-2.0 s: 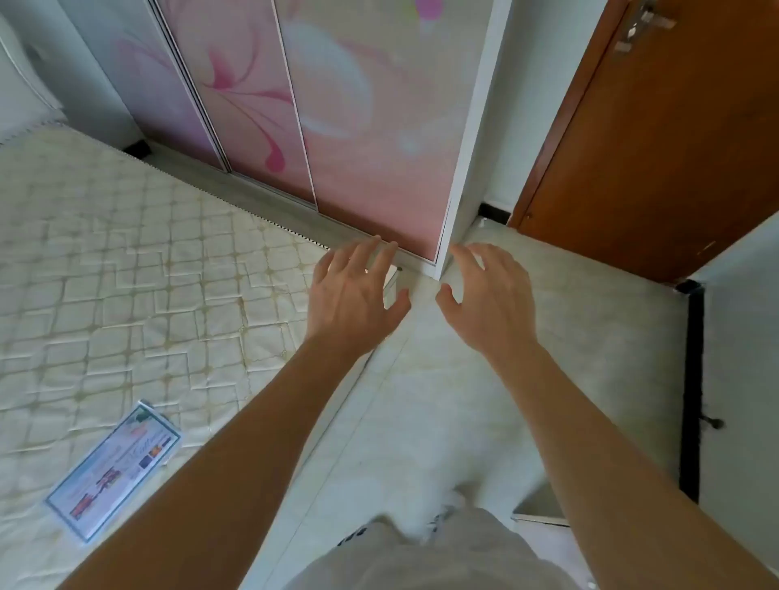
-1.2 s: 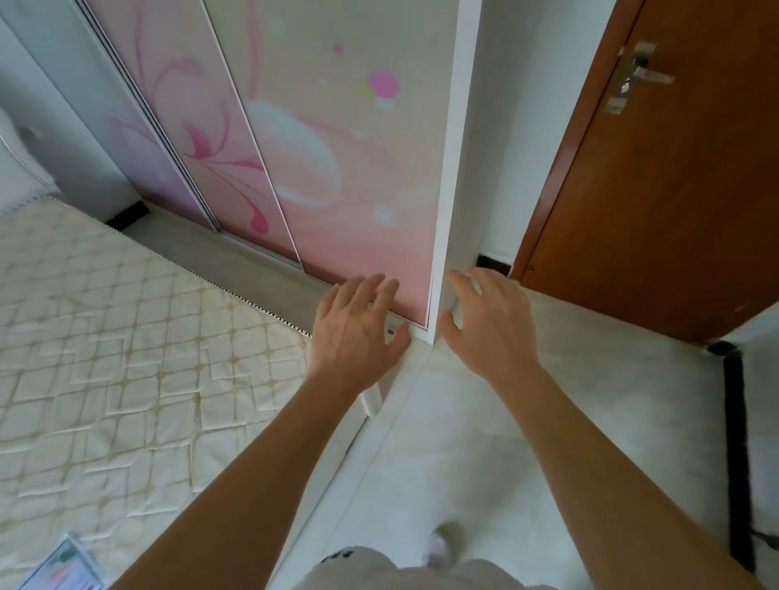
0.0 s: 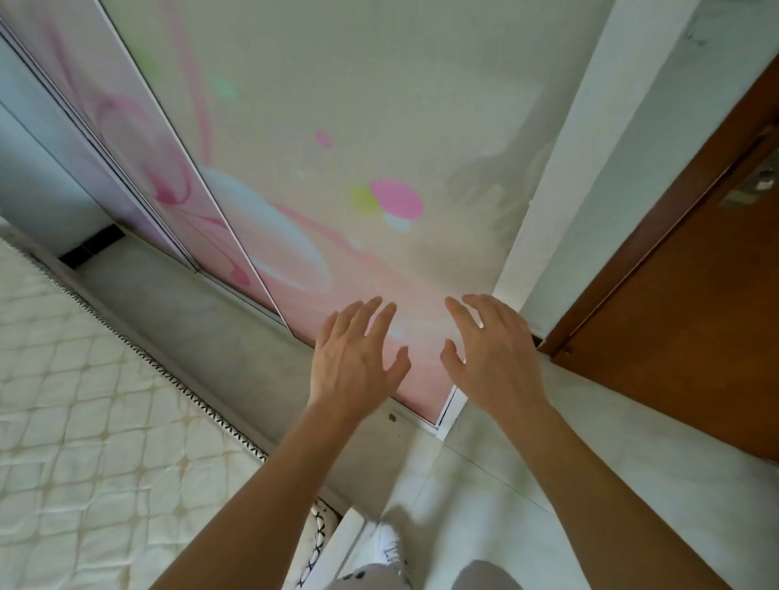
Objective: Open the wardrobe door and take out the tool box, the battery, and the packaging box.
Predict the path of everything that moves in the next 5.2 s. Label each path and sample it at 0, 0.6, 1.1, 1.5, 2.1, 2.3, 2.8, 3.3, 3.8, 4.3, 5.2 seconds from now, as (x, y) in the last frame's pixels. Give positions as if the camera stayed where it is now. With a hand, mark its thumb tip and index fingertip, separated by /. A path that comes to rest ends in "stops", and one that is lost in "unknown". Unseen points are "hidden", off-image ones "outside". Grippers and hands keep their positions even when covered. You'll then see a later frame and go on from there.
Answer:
pink and green sliding wardrobe door: (359, 182) (359, 182) outside (374, 2) outside outside outside outside outside outside outside
left hand: (398, 347)/(383, 309) (398, 256)/(380, 217) (423, 159)/(398, 18) (420, 154)/(393, 8) (338, 115)/outside (348, 108)/(302, 3) (409, 83)/outside (369, 68)/outside (284, 43)/outside (193, 36)/outside (116, 20)/outside
right hand: (456, 339)/(458, 304) (458, 231)/(449, 185) (472, 101)/outside (461, 103)/outside (369, 60)/outside (373, 24)/outside outside outside outside outside outside

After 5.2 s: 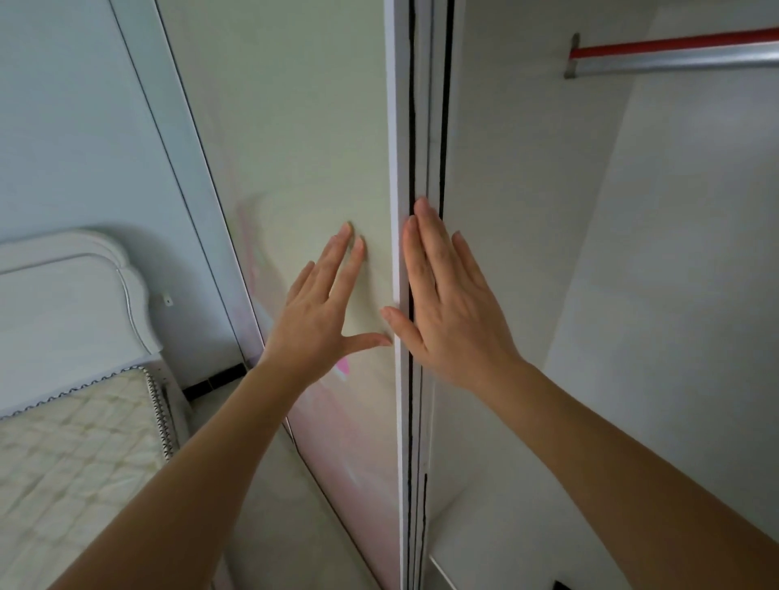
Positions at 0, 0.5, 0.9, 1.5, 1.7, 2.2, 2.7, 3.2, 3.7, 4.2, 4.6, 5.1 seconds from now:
pink and green sliding wardrobe door: (316, 243) (342, 558) stops
black tool box sleeve: (561, 586) (561, 586) (561, 586) (561, 586) (561, 586) (561, 586) (561, 586) outside outside outside outside outside
left hand: (392, 339)/(355, 240) (413, 423)/(401, 356) outside/(544, 537) outside outside outside outside outside outside outside outside outside
right hand: (387, 301)/(417, 221) (473, 384)/(473, 322) outside/(618, 577) outside outside outside outside outside outside outside outside outside

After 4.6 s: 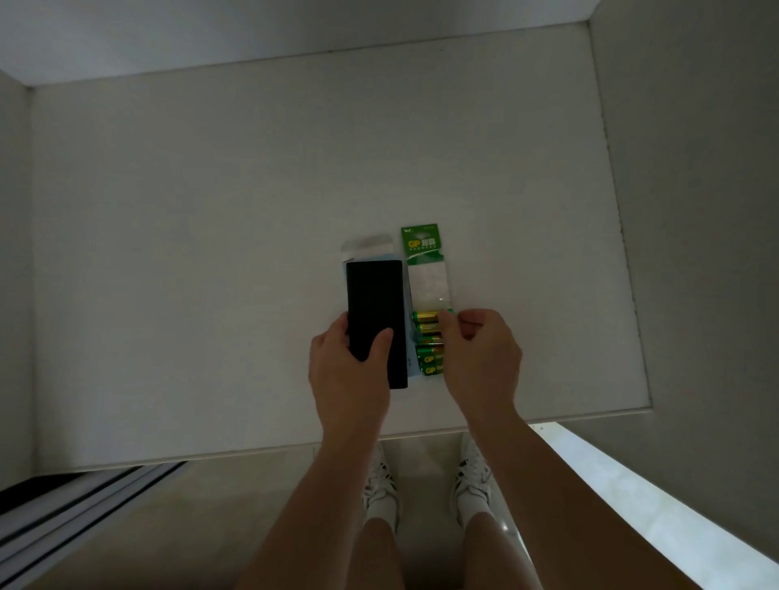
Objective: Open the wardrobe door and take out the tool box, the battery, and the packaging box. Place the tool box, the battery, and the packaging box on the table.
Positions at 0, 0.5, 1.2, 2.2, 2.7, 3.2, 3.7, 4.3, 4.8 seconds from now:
black tool box sleeve: (377, 324) (382, 323) (382, 328) (401, 347) hidden hidden hidden hidden hidden
light blue packaging box: (385, 310) (386, 311) (383, 314) (419, 329) hidden hidden hidden hidden hidden
green battery pack: (430, 299) (434, 304) (431, 308) (656, 404) hidden hidden hidden hidden hidden
left hand: (385, 326)/(354, 306) (395, 328)/(359, 311) (397, 335)/(360, 315) (419, 381)/(396, 327) unknown
right hand: (447, 311)/(459, 315) (440, 313)/(451, 317) (428, 317)/(437, 328) (552, 334)/(533, 377) unknown

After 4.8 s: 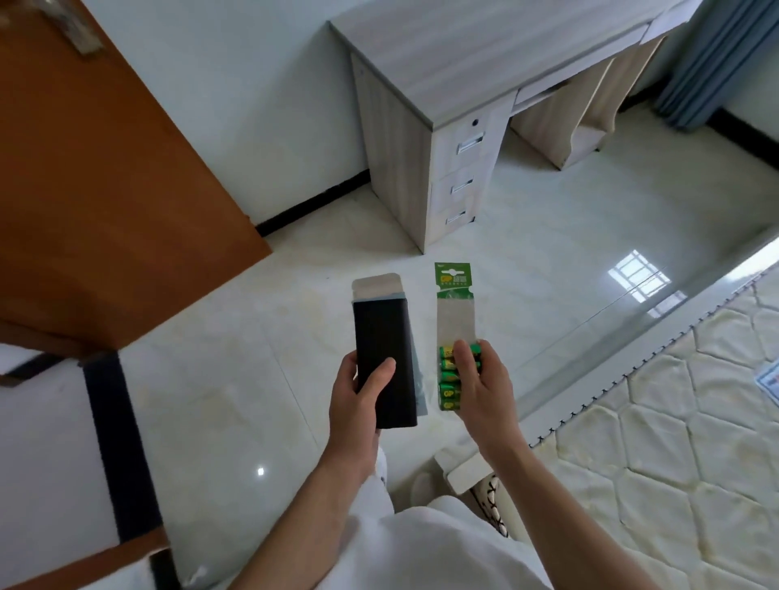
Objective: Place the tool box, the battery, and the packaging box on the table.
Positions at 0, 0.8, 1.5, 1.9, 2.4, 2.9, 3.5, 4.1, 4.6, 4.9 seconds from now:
black tool box sleeve: (385, 362) (386, 147) (519, 55) (590, 4) outside outside outside (533, 4) (527, 21) (518, 26)
light blue packaging box: (392, 348) (403, 177) (519, 92) (577, 47) (590, 13) outside (536, 7) (517, 39) (519, 53) (519, 53)
green battery pack: (456, 336) (449, 160) (581, 56) (656, 7) outside outside outside outside (542, 5) (541, 9)
left hand: (393, 365)/(386, 350) (393, 144)/(392, 145) (523, 53)/(523, 53) outside/(591, 3) outside outside outside (537, 1)/(528, 8) (528, 16)/(517, 28) (520, 22)/(512, 31)
right hand: (458, 343)/(454, 367) (447, 168)/(436, 182) (577, 66)/(566, 77) (653, 17)/(639, 29) outside outside outside outside/(559, 2) (545, 6)/(552, 16) (545, 10)/(550, 21)

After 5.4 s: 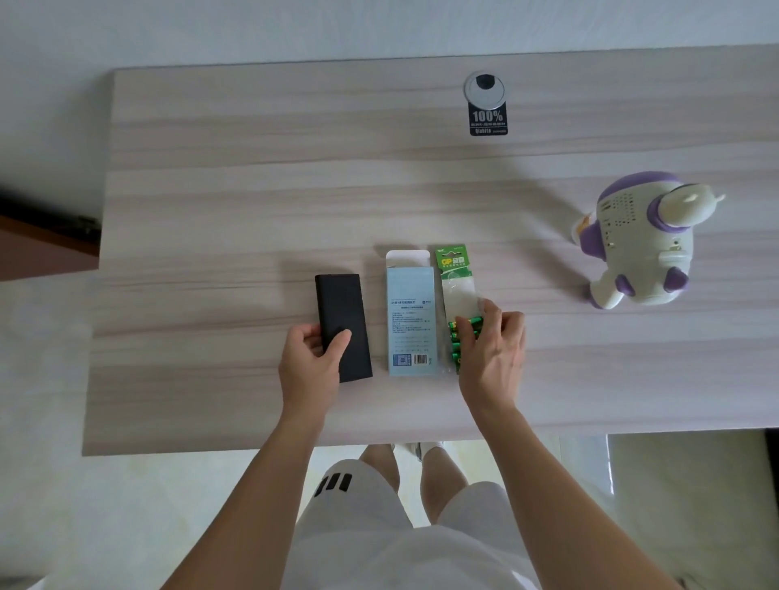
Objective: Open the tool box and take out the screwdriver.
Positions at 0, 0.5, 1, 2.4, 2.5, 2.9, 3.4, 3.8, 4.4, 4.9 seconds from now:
black tool box sleeve: (343, 327) (353, 315) (507, 302) (536, 438) (533, 446) (516, 483) (506, 509) (504, 466) (485, 399) (400, 374)
black tool box tray with screwdriver bits: hidden hidden hidden (537, 277) (532, 283) (507, 306) (471, 309) (471, 283) (387, 265) (243, 274)
slim silver screwdriver: hidden hidden hidden (500, 285) (495, 293) (471, 314) (440, 311) (440, 284) (357, 270) (206, 273)
left hand: (345, 331)/(326, 328) (352, 321)/(339, 315) (463, 276)/(470, 292) (511, 327)/(519, 355) (505, 337)/(514, 361) (485, 347)/(504, 364) (477, 331)/(493, 332) (484, 284)/(486, 280) (394, 259)/(395, 256) (232, 250)/(241, 252)
right hand: (463, 323)/(483, 309) (491, 304)/(503, 292) (507, 261)/(497, 301) (546, 331)/(519, 348) (554, 318)/(515, 356) (520, 347)/(497, 361) (493, 356)/(473, 354) (489, 388)/(492, 345) (479, 412)/(473, 389) (399, 384)/(403, 354)

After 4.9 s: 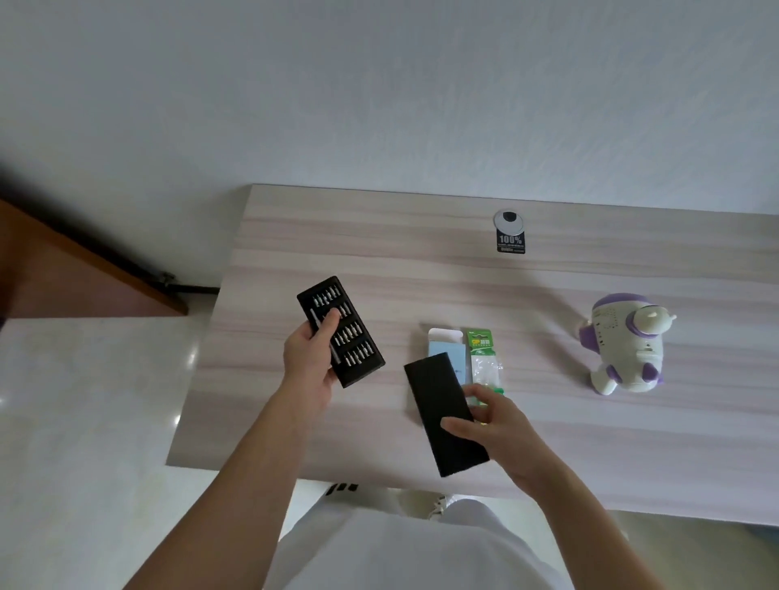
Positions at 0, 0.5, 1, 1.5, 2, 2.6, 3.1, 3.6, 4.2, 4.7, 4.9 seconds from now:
black tool box sleeve: (446, 414) (374, 369) (369, 368) (389, 375) stops
black tool box tray with screwdriver bits: (342, 331) (318, 362) (327, 357) (424, 343) (535, 367) (517, 370) (495, 342) (504, 331) (513, 323) (544, 341) (531, 342)
slim silver screwdriver: (319, 327) (302, 362) (311, 355) (405, 337) (515, 355) (496, 369) (471, 345) hidden hidden (479, 362) (472, 364)
left hand: (339, 314)/(343, 316) (319, 351)/(323, 348) (321, 347)/(329, 345) (415, 338)/(426, 324) (530, 358)/(539, 342) (515, 367)/(527, 348) (481, 333)/(492, 320) (483, 305)/(529, 318) (504, 311)/(536, 335) (496, 336)/(510, 331) (486, 330)/(509, 332)
right hand: (442, 424)/(445, 403) (378, 370)/(387, 369) (378, 371)/(397, 371) (454, 311)/(447, 310) (539, 321)/(528, 312) (500, 338)/(504, 315) (522, 305)/(518, 293) (502, 327)/(505, 313) (494, 349)/(514, 309) (555, 337)/(535, 325) (541, 341)/(534, 324)

